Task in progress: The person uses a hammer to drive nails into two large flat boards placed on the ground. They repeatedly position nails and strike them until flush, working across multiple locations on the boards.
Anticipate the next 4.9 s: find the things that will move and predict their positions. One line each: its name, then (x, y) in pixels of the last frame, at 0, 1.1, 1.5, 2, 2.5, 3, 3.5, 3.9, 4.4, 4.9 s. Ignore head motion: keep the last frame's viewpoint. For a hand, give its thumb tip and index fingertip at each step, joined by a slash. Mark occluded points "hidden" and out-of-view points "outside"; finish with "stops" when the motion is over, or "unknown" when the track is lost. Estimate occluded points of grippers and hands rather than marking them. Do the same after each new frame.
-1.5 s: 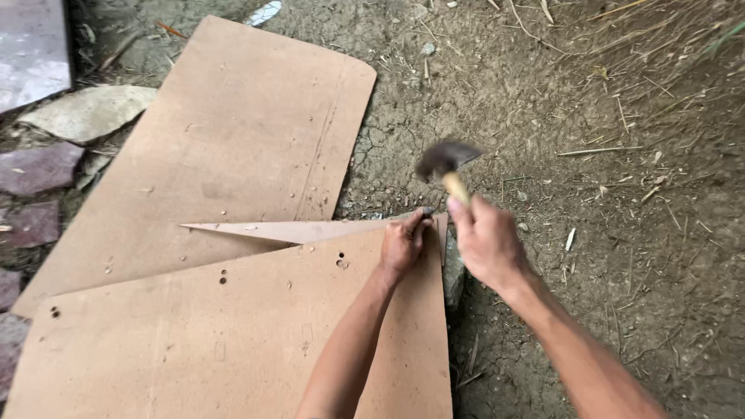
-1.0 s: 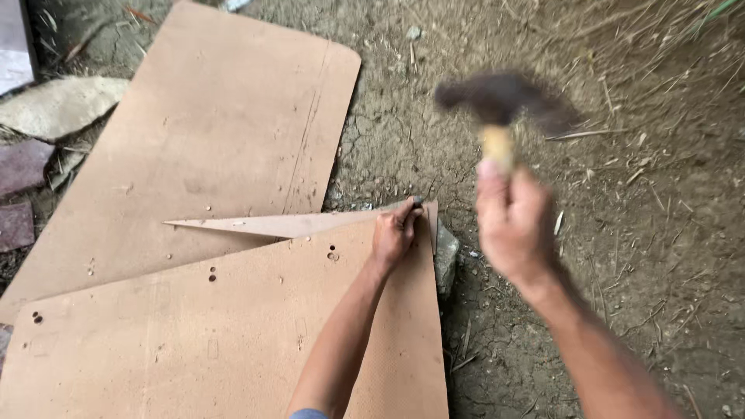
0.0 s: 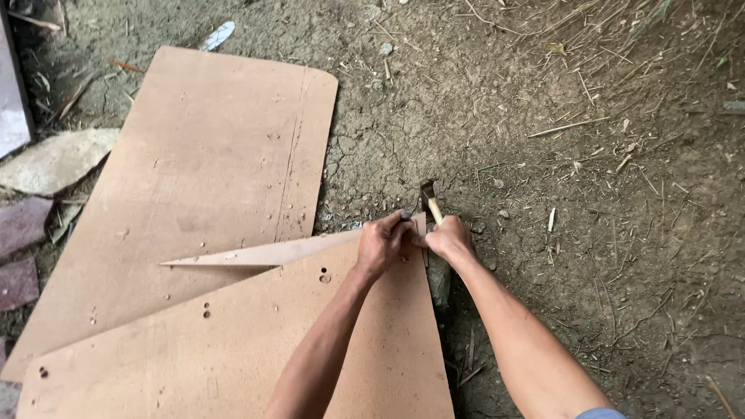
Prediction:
claw hammer with wooden handle: (433, 205) (432, 210) (447, 197) (484, 202) (490, 196) (497, 200) (485, 215) (452, 214) (406, 213) (398, 214)
short metal punch: (404, 216) (361, 222) (394, 237) hidden hidden hidden hidden hidden hidden hidden
long dark metal punch: hidden hidden hidden (107, 243) (107, 231) (104, 232) (178, 237) (243, 242) (370, 227) (365, 232)
left hand: (406, 222)/(409, 215) (371, 233)/(365, 227) (410, 241)/(389, 235) (97, 248)/(103, 243) (94, 230)/(101, 214) (90, 237)/(100, 241) (95, 267)/(86, 253) (245, 261)/(251, 243) (384, 231)/(385, 222) (379, 236)/(375, 222)
right hand: (418, 239)/(433, 237) (411, 239)/(434, 242) (424, 227)/(452, 223) (454, 224)/(487, 222) (467, 229)/(465, 222) (475, 232)/(473, 225) (467, 247)/(494, 245) (435, 245)/(465, 225) (396, 242)/(419, 233) (389, 241)/(411, 233)

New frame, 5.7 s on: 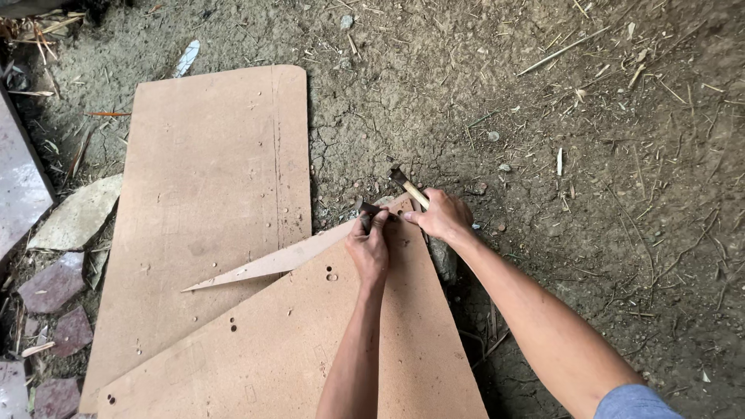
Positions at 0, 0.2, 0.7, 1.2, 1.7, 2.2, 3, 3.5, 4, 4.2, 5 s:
claw hammer with wooden handle: (410, 187) (409, 188) (409, 188) (420, 183) (421, 189) (425, 187) (602, 26) (596, 26) outside (415, 197) outside
long dark metal punch: (364, 216) (364, 219) (372, 222) (392, 217) (411, 214) (414, 214) (415, 206) (416, 206) (413, 206) (413, 212) (416, 206)
left hand: (380, 212)/(381, 208) (379, 215)/(378, 209) (389, 219)/(384, 209) (400, 217)/(395, 202) (418, 209)/(414, 197) (418, 211)/(416, 196) (418, 212)/(415, 198) (418, 210)/(418, 197) (415, 210)/(417, 197) (413, 209)/(415, 194) (417, 211)/(421, 198)
right hand: (405, 216)/(425, 206) (405, 216)/(426, 210) (404, 216)/(424, 208) (423, 199)/(434, 193) (431, 208)/(444, 206) (429, 202)/(448, 210) (477, 135)/(464, 154) (470, 141)/(457, 176) (496, 114)/(463, 153) (422, 184)/(437, 215) (505, 129)/(484, 159)

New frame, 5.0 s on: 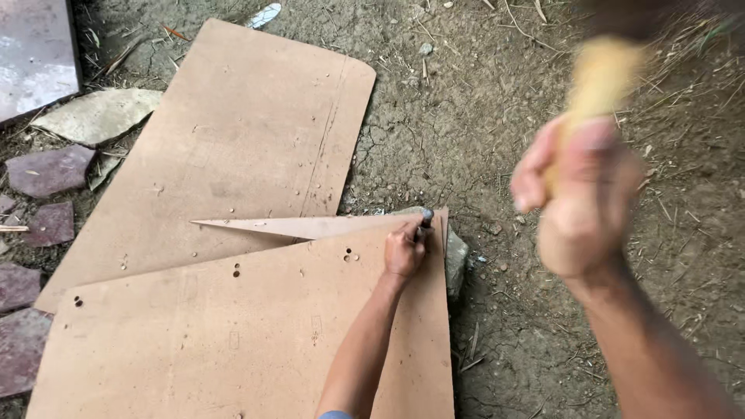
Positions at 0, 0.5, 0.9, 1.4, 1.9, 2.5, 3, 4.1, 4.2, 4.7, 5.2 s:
claw hammer with wooden handle: (603, 76) (531, 145) (466, 203) (451, 211) (437, 211) (434, 213) (437, 213) (452, 211) (454, 210) (458, 208) (466, 210)
long dark metal punch: (423, 225) (422, 225) (416, 226) (410, 221) (397, 221) (405, 229) (404, 217) (282, 288) (282, 285) (278, 215) (284, 199)
left hand: (422, 230)/(430, 220) (424, 228)/(428, 220) (415, 234)/(420, 214) (415, 229)/(416, 220) (400, 230)/(403, 221) (404, 229)/(408, 223) (410, 226)/(412, 215) (297, 283)/(288, 289) (297, 282)/(288, 287) (273, 222)/(274, 209) (277, 201)/(284, 198)
right hand: (568, 180)/(533, 199) (511, 206)/(491, 235) (438, 230)/(458, 246) (420, 235)/(444, 240) (407, 239)/(433, 246) (409, 239)/(431, 247) (412, 239)/(435, 245) (430, 234)/(455, 241) (431, 232)/(457, 240) (435, 228)/(461, 237) (443, 231)/(469, 239)

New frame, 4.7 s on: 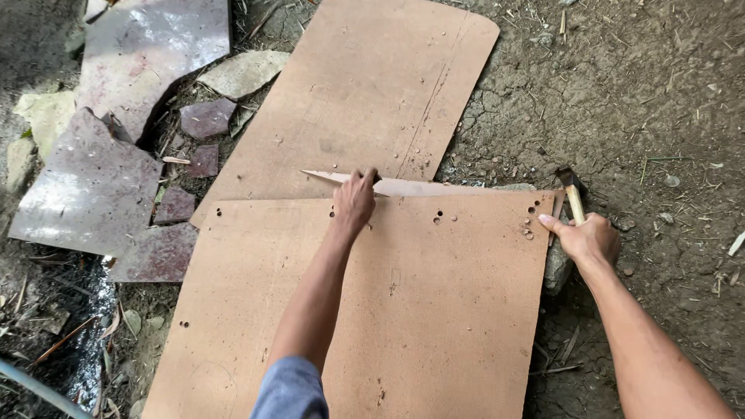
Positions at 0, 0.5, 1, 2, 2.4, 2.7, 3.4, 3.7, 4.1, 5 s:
claw hammer with wooden handle: (574, 198) (579, 199) (577, 200) (550, 343) (570, 350) (615, 350) (684, 372) (723, 364) (725, 367) (731, 373)
large board with punched holes: (361, 317) (361, 317) (363, 313) (356, 286) (357, 287) (377, 285) (420, 285) (442, 283) (463, 281) (445, 296)
thin triangular board offcut: (407, 187) (407, 187) (407, 187) (407, 187) (434, 172) (411, 137) (380, 190) (356, 190) (339, 192) (339, 192)
long dark metal punch: (374, 178) (381, 163) (380, 173) (372, 188) (365, 186) stops
left hand: (368, 186)/(371, 173) (374, 166)/(381, 164) (374, 166)/(384, 148) (372, 207)/(375, 197) (444, 183)/(447, 168) (405, 131)/(405, 134) (471, 194)/(475, 198) (469, 200)/(475, 195) (467, 198)/(460, 183) (428, 250)/(422, 225)
right hand: (540, 217)/(571, 233) (549, 222)/(580, 236) (551, 219)/(582, 238) (510, 347)/(532, 364) (523, 352)/(542, 372) (562, 355)/(581, 374) (628, 365)/(647, 393) (656, 354)/(672, 383) unknown

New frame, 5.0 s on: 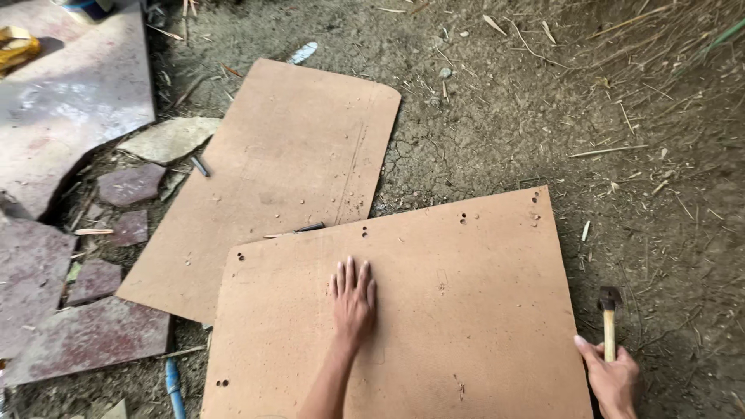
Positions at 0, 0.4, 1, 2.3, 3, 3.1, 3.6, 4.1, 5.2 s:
claw hammer with wooden handle: (609, 322) (637, 389) (631, 401) stops
large board with punched holes: (396, 320) (388, 313) (404, 286) (389, 316) (389, 314) (393, 313) (388, 322) stops
small flat metal chisel: hidden hidden outside (568, 364) (577, 376) (595, 377) (503, 278) (459, 269) (461, 267)
left hand: (374, 279)/(365, 258) (366, 317)/(355, 295) (360, 306)/(356, 287) (366, 306)/(353, 284) (367, 307)/(357, 292) (373, 295)/(366, 284) (436, 261)/(430, 236) (433, 281)/(428, 256) (435, 280)/(429, 254)
right hand: (575, 332)/(592, 348) (611, 384)/(625, 400) outside (550, 346)/(548, 351) (550, 353)/(557, 364) (563, 351)/(577, 369) (500, 279)/(500, 280) (463, 268)/(469, 264) (466, 266)/(471, 260)

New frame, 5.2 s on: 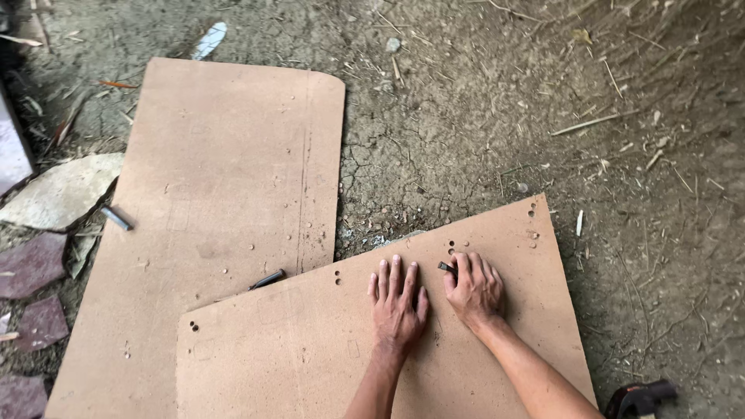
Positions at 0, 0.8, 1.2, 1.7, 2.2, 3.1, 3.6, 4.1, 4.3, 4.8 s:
claw hammer with wooden handle: (640, 400) (640, 400) hidden hidden hidden hidden hidden (637, 376) (658, 372) (472, 252)
large board with punched holes: (382, 347) (383, 346) (381, 334) (384, 329) (363, 328) (364, 363) stops
small flat metal chisel: (447, 268) (577, 326) (573, 328) (566, 342) (541, 321) (402, 232) stops
left hand: (422, 289)/(411, 261) (388, 246)/(368, 227) (379, 228)/(357, 243) (390, 243)/(368, 253) (362, 240)/(344, 238) (393, 233)/(394, 228) (400, 234)/(398, 240) (406, 229)/(406, 230) (410, 229)/(408, 231) (411, 232)/(407, 232)
right hand: (452, 268)/(457, 260) (558, 320)/(567, 310) (550, 314)/(555, 311) (536, 309)/(537, 311) (519, 305)/(524, 301) (569, 327)/(596, 300) unknown

